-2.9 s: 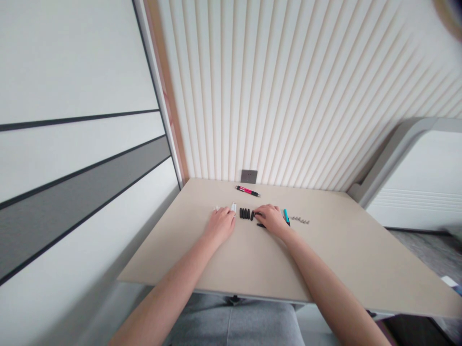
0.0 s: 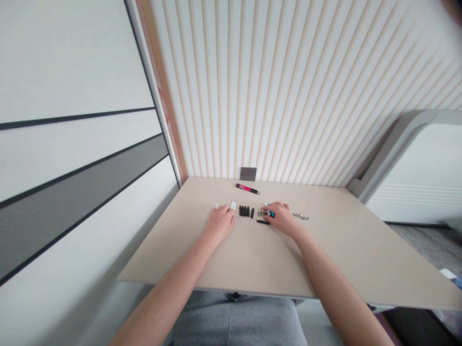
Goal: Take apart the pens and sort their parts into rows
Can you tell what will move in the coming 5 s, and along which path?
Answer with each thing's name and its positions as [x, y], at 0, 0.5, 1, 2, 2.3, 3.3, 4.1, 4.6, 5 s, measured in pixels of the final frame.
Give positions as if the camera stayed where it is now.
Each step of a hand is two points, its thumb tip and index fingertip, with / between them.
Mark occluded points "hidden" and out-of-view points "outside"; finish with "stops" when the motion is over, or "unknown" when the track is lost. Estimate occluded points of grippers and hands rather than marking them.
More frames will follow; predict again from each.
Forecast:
black pen grip section: [263, 222] [263, 222] [263, 222] [263, 222] [263, 222] [263, 222] [263, 222] [262, 221] [258, 213]
left hand: [234, 216]/[234, 216] [234, 216]/[235, 216] [234, 216]/[235, 216] [233, 216]/[235, 215] [234, 216]/[235, 215] [234, 216]/[235, 215] [234, 216]/[235, 215] [235, 216]/[235, 215] [245, 218]/[249, 211]

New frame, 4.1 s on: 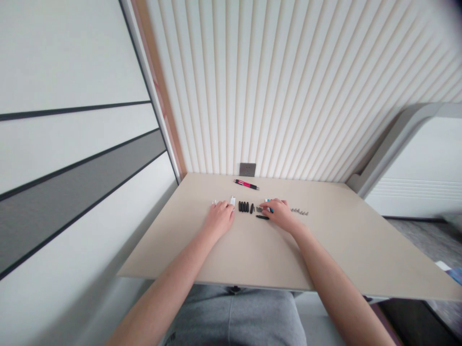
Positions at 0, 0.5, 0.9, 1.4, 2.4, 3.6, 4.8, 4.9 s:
black pen grip section: [262, 217] [261, 216] [256, 209] [247, 207] [248, 209] [248, 210] stops
left hand: [233, 212]/[234, 211] [234, 211]/[233, 211] [244, 214]/[248, 207] [245, 216]/[250, 212] [244, 217]/[249, 213] [244, 218]/[251, 214] [242, 214]/[246, 212] [242, 213]/[247, 213]
right hand: [264, 210]/[260, 208] [265, 217]/[260, 213] [259, 211]/[255, 204] [248, 205]/[247, 203] [250, 213]/[247, 208] [252, 213]/[250, 211] stops

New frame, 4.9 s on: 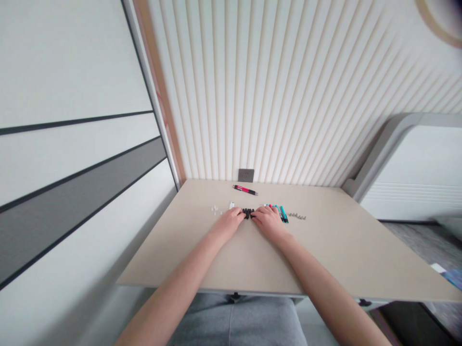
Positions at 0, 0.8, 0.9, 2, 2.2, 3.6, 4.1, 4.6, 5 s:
left hand: [243, 219]/[247, 218] [244, 219]/[249, 218] [244, 219]/[249, 218] [234, 220]/[237, 214] [234, 224]/[235, 219] [231, 221]/[232, 219] [234, 224]/[235, 224] stops
right hand: [254, 218]/[252, 217] [255, 217]/[252, 216] [255, 218]/[252, 217] [256, 216]/[253, 214] [256, 215]/[254, 215] [257, 216]/[255, 218] [256, 215]/[255, 216] [258, 196]/[256, 195] [259, 195]/[258, 198]

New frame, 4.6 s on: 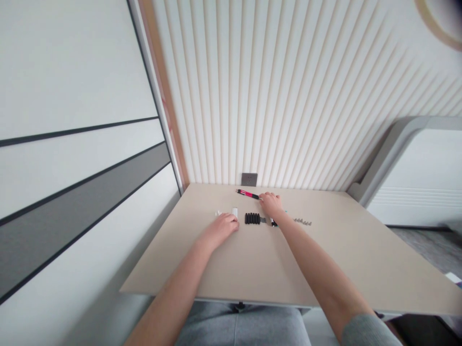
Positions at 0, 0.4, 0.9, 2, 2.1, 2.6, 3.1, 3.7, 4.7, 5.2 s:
red pen barrel: [246, 194] [246, 193] [243, 192] [248, 216] [248, 218] [247, 217] [247, 217] [248, 217] [241, 209] [241, 210]
black pen grip with tip and refill: [256, 198] [256, 198] [254, 196] [264, 220] [264, 221] [264, 217] [264, 220] [266, 219] [267, 215] [259, 233]
left hand: [238, 228]/[238, 231] [238, 228]/[238, 231] [232, 217]/[236, 209] [238, 218]/[239, 217] [239, 218]/[240, 217] [238, 217]/[239, 217] [239, 218]/[240, 217] [239, 219]/[240, 218] [232, 212]/[234, 212] [233, 213]/[235, 212]
right hand: [262, 201]/[260, 199] [262, 199]/[262, 202] [260, 197]/[259, 200] [271, 217]/[270, 226] [271, 217]/[270, 226] [270, 218]/[266, 214] [271, 218]/[267, 224] [268, 221]/[266, 219] [272, 218]/[270, 217] [265, 233]/[262, 233]

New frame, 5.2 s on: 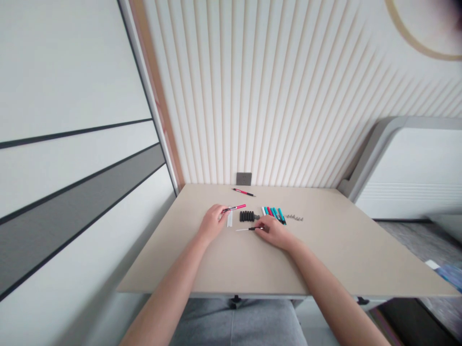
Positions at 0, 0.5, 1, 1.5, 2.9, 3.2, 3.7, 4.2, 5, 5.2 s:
red pen barrel: [235, 208] [242, 222] [243, 224] [244, 223] [217, 197] stops
left hand: [228, 212]/[230, 210] [236, 223]/[238, 222] [239, 222]/[238, 223] [240, 222]/[237, 225] [212, 202]/[213, 199] stops
right hand: [259, 230]/[256, 229] [255, 226]/[252, 224] [253, 229]/[252, 231] [253, 228]/[252, 229] [220, 225]/[223, 227] [217, 225]/[217, 227] [214, 227]/[215, 228] [222, 221]/[219, 221] stops

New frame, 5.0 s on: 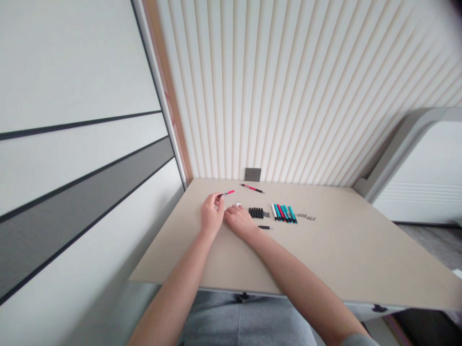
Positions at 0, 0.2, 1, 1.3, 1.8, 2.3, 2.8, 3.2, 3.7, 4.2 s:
red pen barrel: [227, 194] [227, 194] [244, 196] [263, 195] [287, 205] [273, 209] stops
left hand: [222, 198]/[223, 195] [222, 198]/[223, 195] [241, 207]/[242, 203] [250, 219]/[252, 216] [255, 229]/[257, 229] stops
right hand: [227, 217]/[226, 217] [227, 217]/[226, 217] [242, 201]/[238, 203] [264, 202]/[262, 202] [287, 210]/[284, 207] [274, 214]/[269, 212] [273, 215]/[270, 215] [276, 218]/[274, 217] stops

